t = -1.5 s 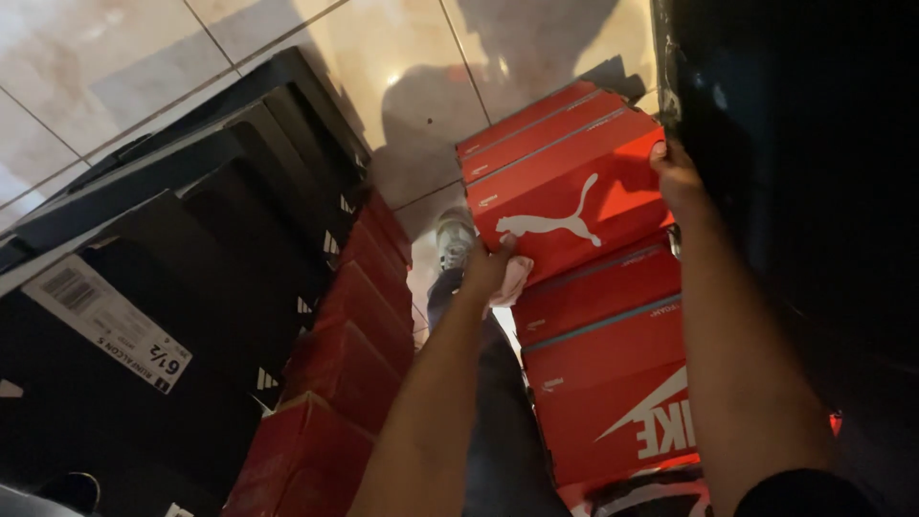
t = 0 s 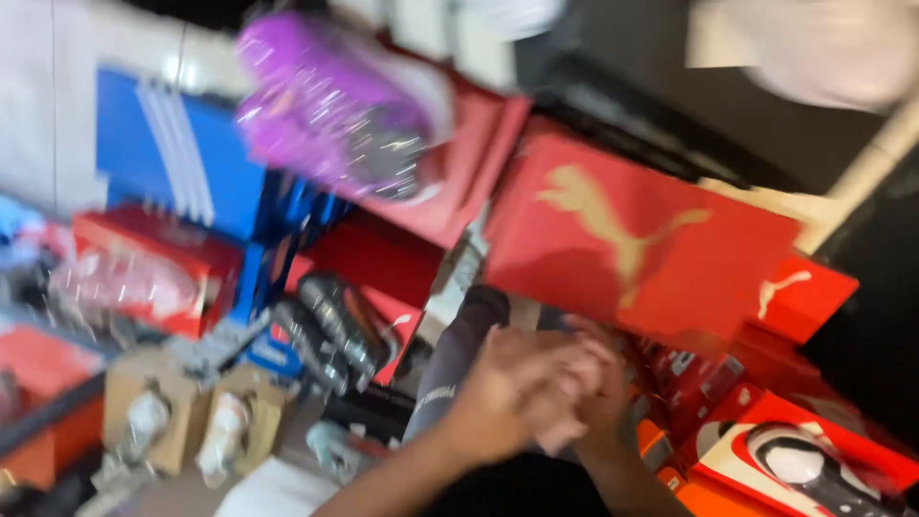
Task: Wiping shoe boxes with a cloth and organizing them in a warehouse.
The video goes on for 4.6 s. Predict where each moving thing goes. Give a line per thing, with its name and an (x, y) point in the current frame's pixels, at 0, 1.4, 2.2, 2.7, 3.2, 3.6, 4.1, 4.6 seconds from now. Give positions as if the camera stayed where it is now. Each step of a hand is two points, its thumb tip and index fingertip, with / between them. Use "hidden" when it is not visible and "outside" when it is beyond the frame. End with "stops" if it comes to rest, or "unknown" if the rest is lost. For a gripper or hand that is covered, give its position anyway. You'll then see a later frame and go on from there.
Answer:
pink cloth: (563, 402) (476, 240) (598, 385) (704, 315) (684, 274) (701, 262) (702, 237) (618, 182)
red Puma shoe box: hidden (441, 194) (475, 319) (617, 237) (636, 250) (603, 251) (613, 264) (623, 273)
left hand: (571, 397)/(579, 351) (406, 199)/(400, 191) (310, 399)/(250, 352) (539, 238)/(487, 201) (519, 210)/(493, 190) (521, 212)/(502, 189) (519, 225)/(500, 199) (516, 219)/(495, 202)
right hand: (557, 382)/(573, 341) (466, 226)/(468, 230) (616, 362)/(615, 370) (724, 272)/(724, 252) (599, 279)/(613, 209) (675, 243)/(731, 183) (645, 209)/(682, 177) (626, 157)/(626, 163)

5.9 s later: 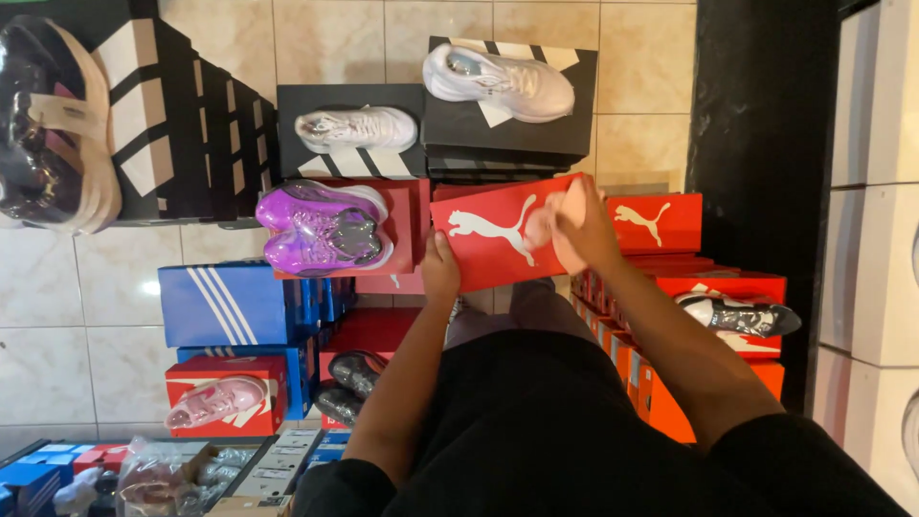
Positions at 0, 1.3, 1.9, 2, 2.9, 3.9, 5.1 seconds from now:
pink cloth: (560, 223) (494, 318) (430, 259) (426, 254) (459, 157) (499, 147) (394, 296)
red Puma shoe box: (505, 233) (495, 242) (504, 236) (503, 238) (518, 211) (513, 205) (506, 253)
left hand: (441, 232)/(437, 229) (458, 319)/(447, 280) (431, 247)/(420, 246) (429, 243)/(425, 242) (496, 178)/(478, 163) (491, 162)/(491, 136) (411, 252)/(380, 210)
right hand: (555, 217)/(581, 175) (480, 314)/(468, 322) (527, 240)/(571, 187) (527, 242)/(570, 189) (576, 191)/(592, 149) (579, 201)/(588, 160) (577, 233)/(581, 226)

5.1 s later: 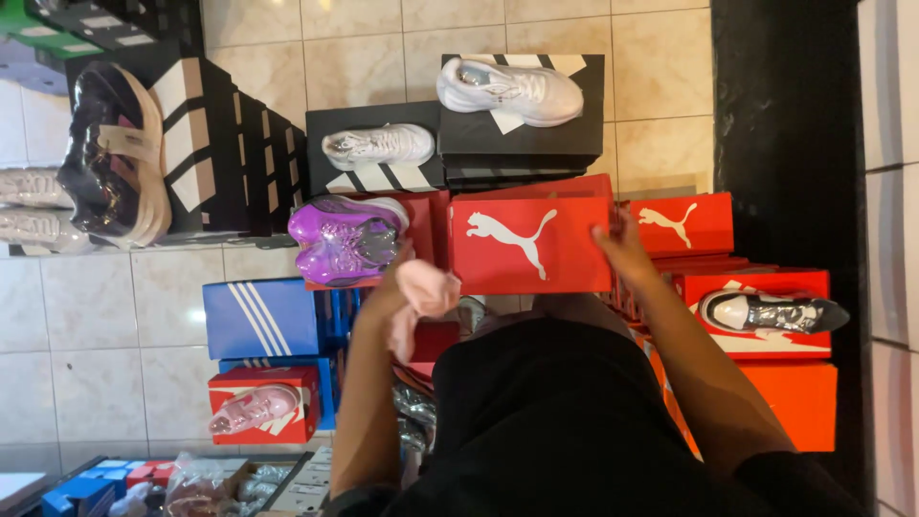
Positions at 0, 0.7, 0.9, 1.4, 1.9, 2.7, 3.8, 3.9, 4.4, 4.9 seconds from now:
pink cloth: (422, 294) (579, 300) (683, 264) (677, 225) (666, 251) (659, 256) (659, 253) (659, 252) (656, 248) (701, 156)
red Puma shoe box: (528, 244) (701, 229) (788, 186) (704, 188) (690, 215) (679, 227) (681, 220) (681, 219) (686, 217) (720, 221)
left hand: (436, 251)/(406, 213) (602, 268)/(587, 255) (727, 222)/(682, 222) (671, 204)/(653, 220) (655, 232)/(639, 239) (650, 238)/(632, 242) (651, 235)/(629, 239) (651, 234)/(630, 238) (654, 231)/(623, 237) (673, 147)/(680, 151)
right hand: (600, 221)/(604, 217) (782, 188)/(762, 199) (872, 144)/(842, 164) (749, 178)/(740, 188) (734, 203)/(731, 215) (724, 224)/(723, 230) (730, 215)/(729, 223) (733, 211)/(729, 221) (738, 207)/(744, 210) (715, 169)/(713, 158)

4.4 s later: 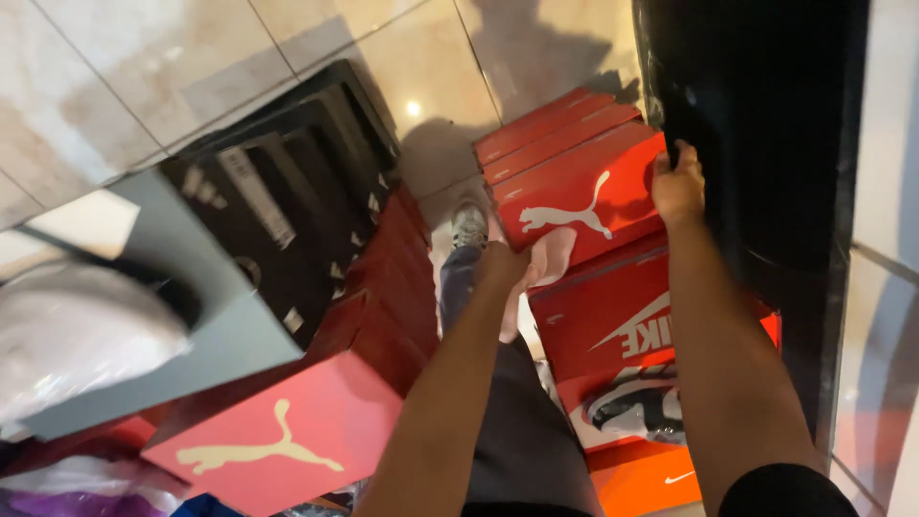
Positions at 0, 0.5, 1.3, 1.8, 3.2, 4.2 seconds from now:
pink cloth: (544, 266) (442, 473) (313, 477) (333, 368) (357, 339) outside
red Puma shoe box: (580, 198) (584, 235) stops
red Puma shoe box: hidden hidden (209, 459) (253, 389) (323, 322) outside
left hand: (533, 247)/(500, 251) outside/(382, 505) (261, 485)/(260, 473) (276, 419)/(284, 406) (335, 309)/(312, 297) outside
right hand: (662, 152)/(675, 144) (495, 454)/(491, 414) (290, 466)/(297, 459) (321, 372)/(303, 350) (355, 345)/(359, 344) outside

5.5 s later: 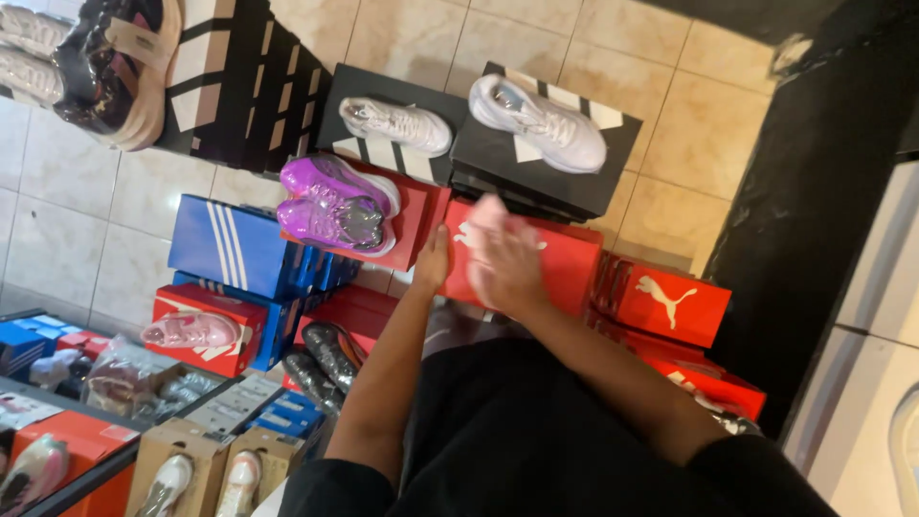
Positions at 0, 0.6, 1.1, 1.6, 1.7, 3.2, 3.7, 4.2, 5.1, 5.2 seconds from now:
pink cloth: (491, 237) (468, 215) (500, 222) (511, 208) (452, 241) (606, 306) (520, 312) (480, 331) (435, 243) (430, 239)
red Puma shoe box: (520, 263) (501, 265) (504, 264) (505, 262) (504, 267) (524, 259) (526, 259) (534, 256) (520, 257) (520, 259)
left hand: (443, 225)/(438, 227) (457, 238)/(440, 223) (447, 231)/(439, 215) (443, 225)/(443, 213) (441, 230)/(441, 216) (460, 249)/(447, 227) (482, 247)/(478, 221) (487, 244)/(480, 219) (429, 240)/(420, 236) (421, 238)/(417, 235)
right hand: (478, 268)/(479, 233) (452, 197)/(476, 211) (498, 210)/(510, 205) (501, 230)/(519, 201) (442, 245)/(441, 217) (624, 290)/(608, 306) (559, 313)/(545, 300) (453, 330)/(457, 315) (548, 260)/(581, 213) (550, 261)/(583, 214)

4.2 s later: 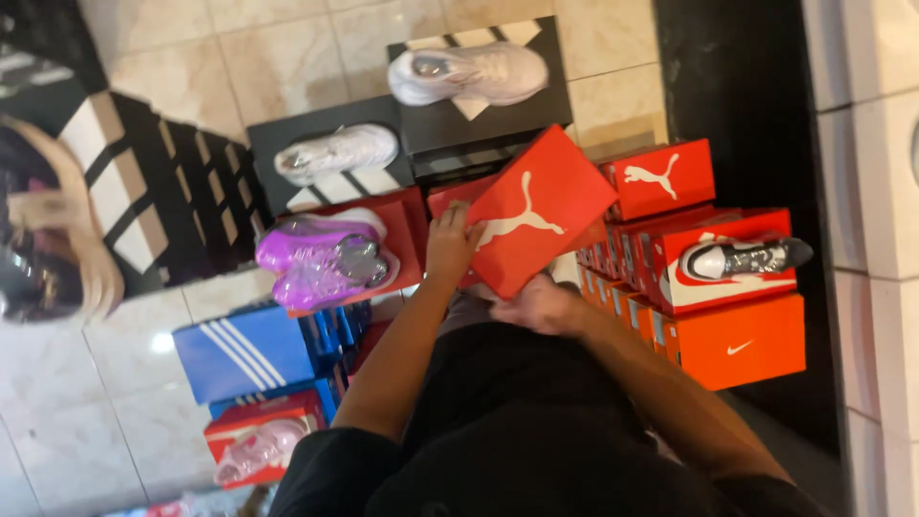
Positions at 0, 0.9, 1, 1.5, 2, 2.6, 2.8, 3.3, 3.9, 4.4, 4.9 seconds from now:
pink cloth: (526, 304) (436, 249) (428, 248) (402, 265) (555, 157) (411, 297) (428, 298) (477, 154) (521, 155) (529, 150) (438, 357)
red Puma shoe box: (534, 211) (521, 219) (521, 221) (512, 236) (511, 235) (530, 232) (509, 203) (491, 204) (491, 215) (493, 207) (515, 250)
left hand: (486, 225)/(467, 205) (430, 249)/(418, 251) (420, 252)/(413, 251) (416, 273)/(408, 269) (563, 135)/(553, 146) (404, 303)/(392, 283) (432, 307)/(408, 292) (515, 156)/(504, 129) (548, 164)/(544, 134) (551, 158)/(558, 132) (427, 328)/(438, 313)
right hand: (502, 316)/(497, 302) (551, 208)/(555, 149) (553, 208)/(558, 150) (547, 219)/(560, 168) (548, 215)/(558, 167) (614, 178)/(600, 163) (593, 150)/(578, 110) (554, 165)/(548, 135) (554, 179)/(551, 140) (567, 184)/(560, 137) (601, 216)/(581, 193)

